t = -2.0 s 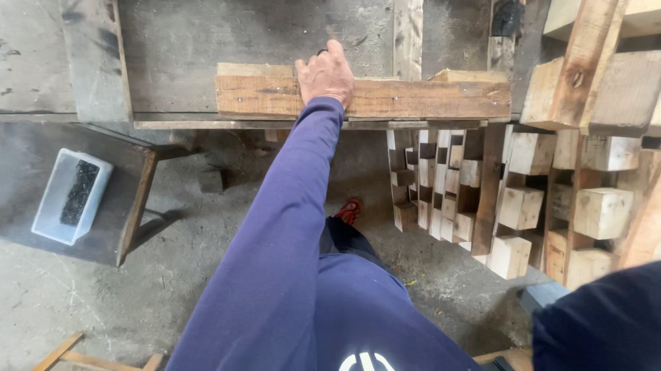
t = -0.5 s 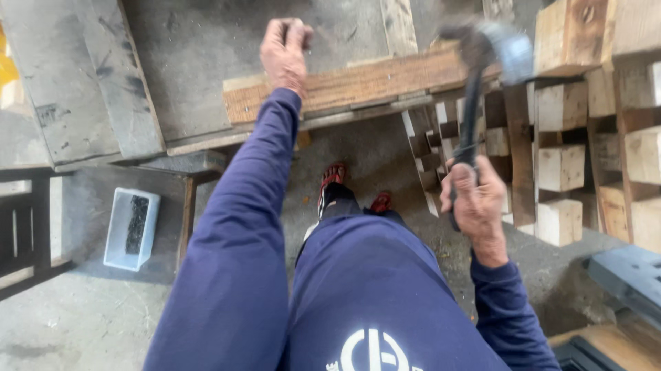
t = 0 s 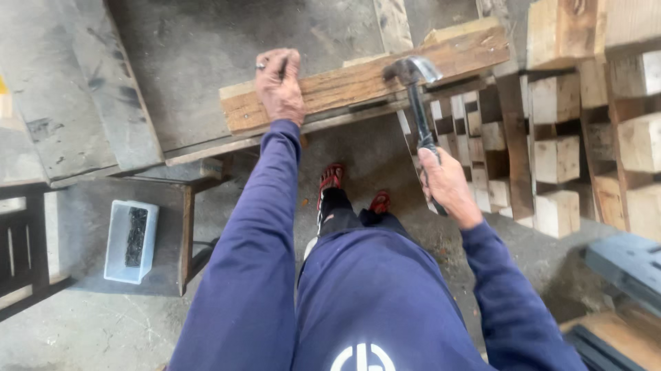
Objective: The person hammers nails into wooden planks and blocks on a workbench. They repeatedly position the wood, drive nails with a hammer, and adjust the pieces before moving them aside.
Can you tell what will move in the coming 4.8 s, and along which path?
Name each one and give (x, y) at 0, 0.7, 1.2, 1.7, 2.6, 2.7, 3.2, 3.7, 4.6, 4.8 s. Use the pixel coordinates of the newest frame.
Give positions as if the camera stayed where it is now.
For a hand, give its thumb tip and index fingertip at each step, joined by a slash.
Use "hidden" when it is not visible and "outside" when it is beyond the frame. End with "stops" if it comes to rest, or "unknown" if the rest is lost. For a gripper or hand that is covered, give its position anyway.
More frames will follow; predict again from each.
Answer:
wooden plank with attached blocks: (364, 82) (364, 82) (364, 82) (364, 82) (368, 77) (365, 80) (364, 76) (366, 79) (409, 28) (408, 28)
claw hammer with black grip: (422, 126) (421, 129) (408, 136) (400, 137) (445, 82) (436, 61) (409, 61) (467, 114) (465, 98) (452, 99)
small metal nail: hidden (331, 70) (362, 75) stops
left hand: (302, 49)/(299, 46) (337, 75)/(333, 62) (364, 82)/(364, 73) (363, 91)/(366, 82) (361, 113)/(334, 58) (360, 112)/(334, 64) (356, 112)/(334, 66) (337, 113)/(331, 73) (384, 31)/(358, 11) (395, 77)/(370, 18)
right hand: (424, 147)/(422, 161) (415, 155)/(412, 169) (399, 164)/(400, 174) (397, 175)/(400, 183) (433, 139)/(431, 143) (429, 109)/(427, 117) (418, 93)/(422, 112) (461, 151)/(454, 159) (458, 135)/(456, 142) (447, 129)/(449, 139)

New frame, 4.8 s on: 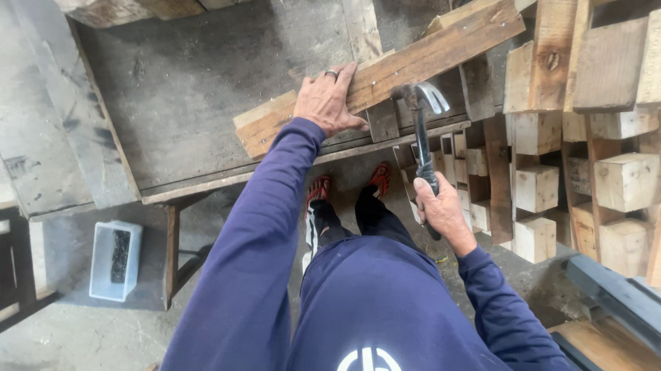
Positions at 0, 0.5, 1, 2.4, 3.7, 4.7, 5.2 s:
wooden plank with attached blocks: (380, 81) (380, 80) (378, 78) (374, 72) (376, 72) (375, 68) (381, 72)
claw hammer with black grip: (423, 150) (432, 145) (426, 146) (444, 102) (424, 130) (442, 116) (451, 162)
left hand: (369, 122)/(346, 62) (367, 115)/(347, 76) (370, 112)/(347, 72) (371, 107)/(345, 58) (370, 108)/(347, 65) (364, 106)/(341, 57) (365, 114)/(347, 58)
right hand: (417, 181)/(420, 188) (431, 177)/(432, 186) (420, 178)/(424, 184) (448, 151)/(448, 153) (426, 158)/(432, 167) (438, 143)/(438, 147) (447, 189)/(446, 201)

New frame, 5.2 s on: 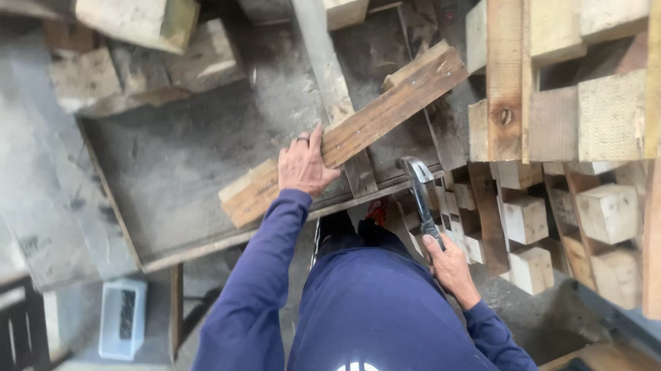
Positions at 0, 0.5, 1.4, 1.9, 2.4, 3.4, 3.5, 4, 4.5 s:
wooden plank with attached blocks: (349, 136) (345, 133) (606, 220) outside outside hidden hidden hidden hidden
claw hammer with black grip: (424, 209) (410, 158) (409, 148) (409, 142) stops
light tan wooden block: (85, 80) (85, 80) (85, 80) (85, 80) (85, 80) (85, 80) (85, 80) (99, 70) (102, 73)
large pale wooden block: (139, 21) (139, 21) (139, 21) (139, 21) (139, 21) (139, 21) (139, 21) (139, 21) outside
left hand: (339, 173)/(317, 126) (319, 183)/(299, 132) outside outside (405, 172)/(383, 149) (381, 156)/(364, 137) (356, 148)/(339, 131) (166, 100)/(107, 51) (180, 105)/(144, 40)
right hand: (424, 235)/(425, 244) (415, 195)/(429, 180) (608, 349)/(657, 321) (604, 337)/(598, 326) outside (566, 109)/(560, 95) (486, 137)/(478, 127) (235, 86)/(235, 30) (207, 37)/outside

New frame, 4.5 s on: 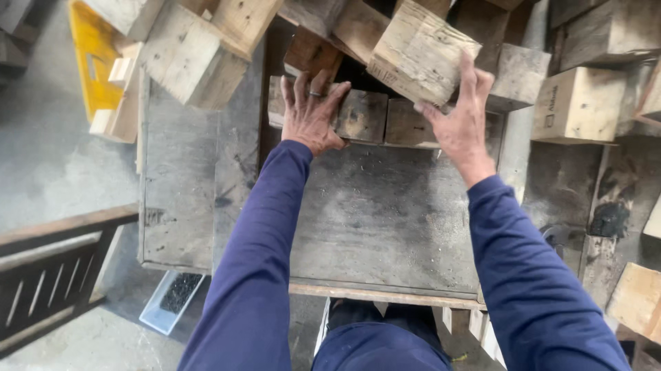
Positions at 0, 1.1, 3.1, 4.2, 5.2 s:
light tan wooden block: (299, 103) (334, 251) outside (330, 271) (342, 293)
dark stained wooden block: (362, 115) (390, 267) (411, 291) (411, 291) (405, 298)
stamped wooden block with yellowish end: (415, 124) (437, 274) (462, 276) (460, 283) (447, 292)
left hand: (344, 152)/(347, 84) (371, 293)/(377, 234) outside (332, 298)/(323, 239) (380, 330)/(397, 263)
right hand: (414, 110)/(471, 56) (442, 296)/(460, 255) (464, 290)/(483, 253) (468, 294)/(482, 259) (452, 309)/(470, 271)

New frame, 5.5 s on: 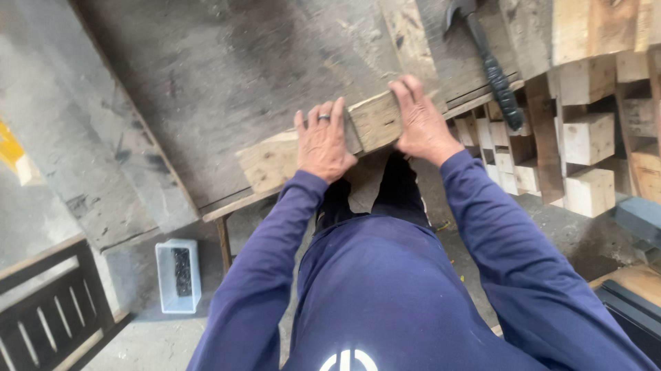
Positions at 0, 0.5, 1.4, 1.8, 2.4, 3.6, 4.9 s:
stamped wooden block with yellowish end: (378, 121) (373, 117) (467, 89) (466, 93) (433, 102) (425, 116) (414, 96)
left hand: (352, 157)/(339, 97) (351, 162)/(335, 97) (372, 155)/(341, 100) (374, 153)/(341, 100) (394, 112)/(398, 97) (432, 132)/(403, 106) (371, 99)/(402, 103)
right hand: (401, 133)/(392, 83) (398, 129)/(385, 81) (489, 93)/(472, 103) (499, 96)/(470, 104) (431, 142)/(478, 82) (454, 125)/(441, 113) (460, 122)/(447, 96)

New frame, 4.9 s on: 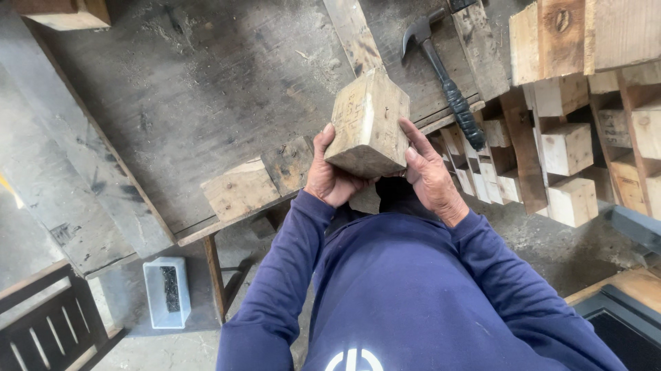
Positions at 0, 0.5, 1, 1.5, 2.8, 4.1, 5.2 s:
claw hammer with black grip: (445, 80) (445, 80) (438, 68) (380, 58) (401, 34) (302, 91) outside
stamped wooden block with yellowish end: (369, 124) (366, 112) (356, 95) (304, 68) (309, 62) (311, 58) (301, 69)
left hand: (325, 128)/(362, 127) (373, 146)/(317, 93) (362, 135)/(322, 78) (316, 107)/(270, 48) (324, 104)/(277, 53) (325, 100)/(282, 49) (319, 107)/(267, 49)
right hand: (410, 149)/(401, 122) (434, 132)/(441, 105) (443, 114)/(462, 84) (429, 120)/(420, 117) (518, 71)/(458, 48) (366, 97)/(379, 109) (418, 23)/(430, 0)

